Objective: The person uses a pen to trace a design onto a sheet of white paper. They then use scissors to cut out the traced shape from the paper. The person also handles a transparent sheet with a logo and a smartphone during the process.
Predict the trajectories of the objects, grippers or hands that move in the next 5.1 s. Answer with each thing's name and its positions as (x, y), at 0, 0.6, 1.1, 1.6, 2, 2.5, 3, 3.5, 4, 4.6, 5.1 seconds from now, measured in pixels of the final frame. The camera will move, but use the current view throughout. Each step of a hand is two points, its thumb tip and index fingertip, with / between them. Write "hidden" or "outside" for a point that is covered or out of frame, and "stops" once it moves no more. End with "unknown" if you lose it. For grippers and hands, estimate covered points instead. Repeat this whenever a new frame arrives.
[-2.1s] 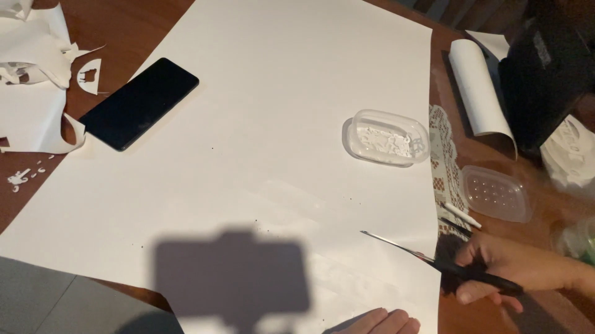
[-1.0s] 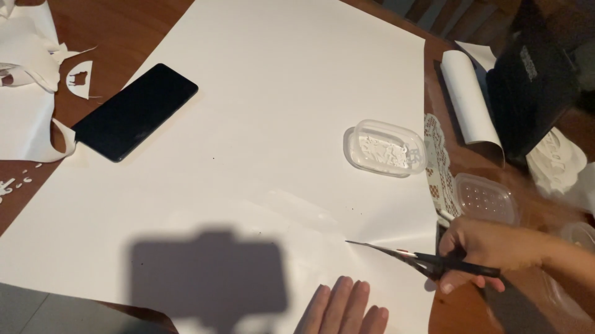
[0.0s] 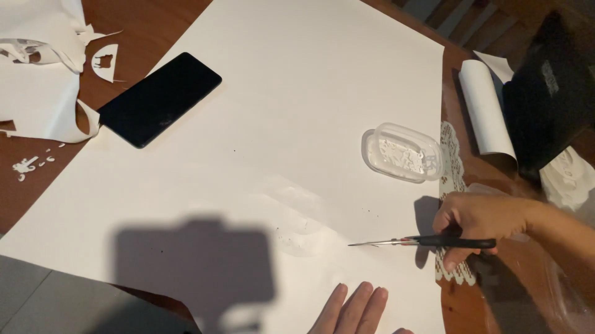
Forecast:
black and red scissors: (423, 241) (422, 246) (423, 238) (422, 234) (422, 234) (422, 233) (410, 233) (403, 234) (396, 238) (384, 241) (364, 228)
left hand: (410, 331)/(383, 292) outside/(384, 291) (403, 329)/(384, 291) (408, 328)/(385, 292) outside/(407, 310) outside/(408, 312) (413, 330)/(390, 292) outside/(409, 314) (389, 328)/(392, 297) (403, 331)/(406, 315) outside/(395, 300)
right hand: (444, 272)/(459, 258) (446, 279)/(458, 261) (451, 270)/(458, 256) (449, 263)/(467, 243) (451, 264)/(455, 251) (446, 261)/(466, 241) (437, 261)/(418, 255) (431, 262)/(448, 234) (422, 267)/(426, 256) (410, 269)/(428, 237) (396, 251)/(405, 217)

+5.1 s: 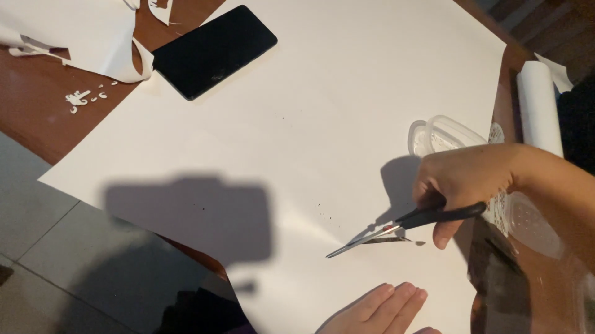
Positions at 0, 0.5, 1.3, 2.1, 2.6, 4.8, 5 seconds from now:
black and red scissors: (405, 222) (393, 222) (367, 283) outside (558, 290) stops
small piece of white paper: hidden hidden (383, 283) (389, 324) (392, 279) (401, 270) (404, 267)
left hand: (425, 333)/(426, 297) (400, 323)/(420, 301) (407, 314)/(428, 298) outside/(449, 333) (370, 296)/(368, 291) (365, 240)/(396, 204) (388, 243)/(411, 201)
right hand: (438, 249)/(453, 217) (428, 241)/(438, 210) (410, 275)/(402, 261) (382, 305)/(388, 290) (516, 300)/(520, 276) unknown

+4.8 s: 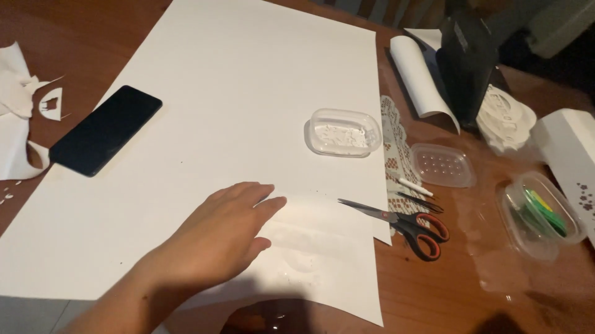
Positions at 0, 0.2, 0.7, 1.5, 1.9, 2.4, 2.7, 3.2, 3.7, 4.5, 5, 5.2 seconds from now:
white pen-shaped craft tool: (414, 186) (414, 186) (414, 186) (411, 183) (409, 180) (361, 202) (352, 205) (349, 208) (352, 211) (351, 210) (347, 216) (346, 215)
small piece of white paper: (302, 255) (302, 251) (306, 250) (333, 238) (337, 229) (319, 227) (314, 227) (311, 229) (311, 229) (312, 227) stops
left hand: (262, 242)/(280, 200) (278, 236)/(294, 193) (296, 223)/(320, 187) (316, 208)/(326, 198) (319, 198)/(330, 184) (315, 197)/(328, 181) (316, 194)/(328, 178) (317, 196)/(329, 177) (316, 194)/(327, 172) (312, 199)/(323, 176) (309, 199)/(320, 187) (298, 197)/(321, 185)

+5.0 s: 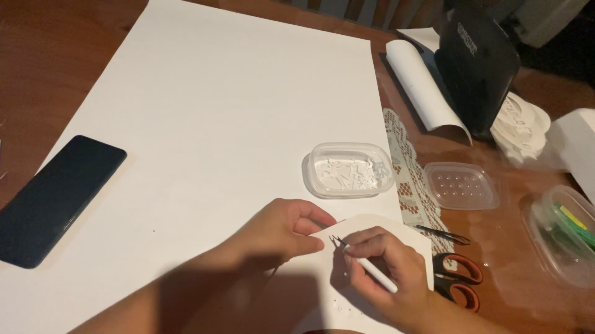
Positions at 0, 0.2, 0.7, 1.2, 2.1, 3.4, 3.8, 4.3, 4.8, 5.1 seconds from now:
white pen-shaped craft tool: (371, 268) (370, 267) (363, 268) (365, 261) (380, 271) (428, 248) (422, 251) (411, 272) stops
small piece of white paper: (330, 274) (329, 273) (326, 271) (328, 269) (341, 264) (349, 267) (346, 275) (354, 284) (348, 287) (347, 286)
left hand: (321, 246)/(333, 226) (308, 244)/(333, 223) (309, 240)/(332, 216) (298, 247)/(331, 215) (334, 237)/(338, 243) (350, 259)/(345, 231) (345, 254)/(345, 246) (347, 257)/(347, 262) (343, 256)/(346, 256) (341, 253)/(340, 259)
right hand: (349, 264)/(352, 255) (350, 261)/(352, 254) (339, 257)/(346, 255) (348, 255)/(349, 247) (360, 259)/(362, 255) (379, 245)/(415, 244) (376, 248)/(408, 248) (365, 265)/(395, 272) (362, 263)/(395, 269) (360, 267)/(396, 264)

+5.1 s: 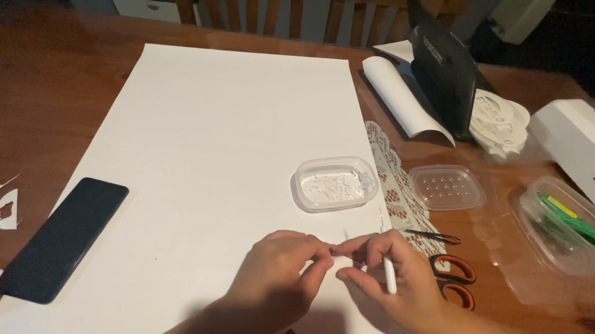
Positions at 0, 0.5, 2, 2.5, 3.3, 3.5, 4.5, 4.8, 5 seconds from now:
white pen-shaped craft tool: (389, 269) (392, 256) (367, 255) (369, 242) (378, 235) (395, 247) (407, 231) (394, 237) (392, 239)
small piece of white paper: (333, 292) (340, 289) (327, 285) (330, 278) (334, 277) (327, 263) (325, 234) (329, 238) (329, 242)
left hand: (325, 261)/(325, 268) (332, 271)/(332, 249) (320, 258)/(320, 271) (320, 256)/(321, 263) (329, 253)/(331, 255) (357, 277)/(313, 251) (304, 230)/(301, 241) (328, 253)/(322, 264) (332, 258)/(325, 254)
right hand: (345, 273)/(377, 266) (346, 268)/(381, 255) (332, 269)/(356, 255) (335, 256)/(360, 246) (343, 263)/(369, 243) (353, 258)/(381, 250) (362, 240)/(391, 240) (356, 253)/(384, 241) (347, 249)/(382, 242)

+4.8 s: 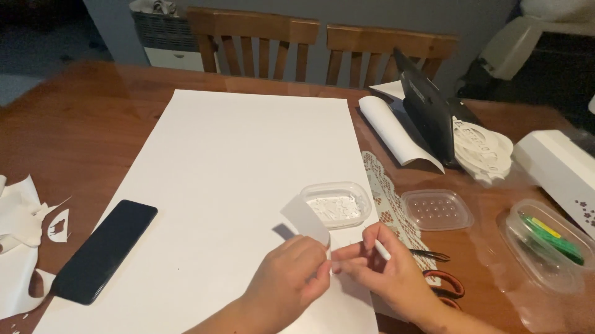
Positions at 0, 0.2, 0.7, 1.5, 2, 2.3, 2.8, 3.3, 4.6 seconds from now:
white pen-shaped craft tool: (380, 249) (379, 251) (376, 265) (378, 255) (376, 262) (385, 248) (375, 267) (384, 253) (418, 215)
small piece of white paper: (324, 249) (324, 253) (325, 253) (337, 285) (331, 293) (326, 284) (334, 300) (326, 296) (335, 281)
transparent sheet: hidden hidden hidden (325, 255) (321, 251) (337, 254) (328, 256) (338, 262) (376, 242)
left hand: (323, 260)/(316, 270) (327, 268)/(321, 264) (332, 264)/(322, 273) (330, 272)/(319, 280) (319, 261)/(312, 270) (306, 250)/(302, 263) (327, 267)/(316, 272) (311, 252)/(307, 265) (298, 243)/(295, 261)
right hand: (348, 263)/(372, 253) (340, 260)/(371, 254) (338, 270)/(369, 267) (342, 261)/(370, 256) (337, 269)/(366, 264) (347, 255)/(376, 252) (340, 269)/(365, 267) (343, 262)/(373, 257) (383, 217)/(404, 222)

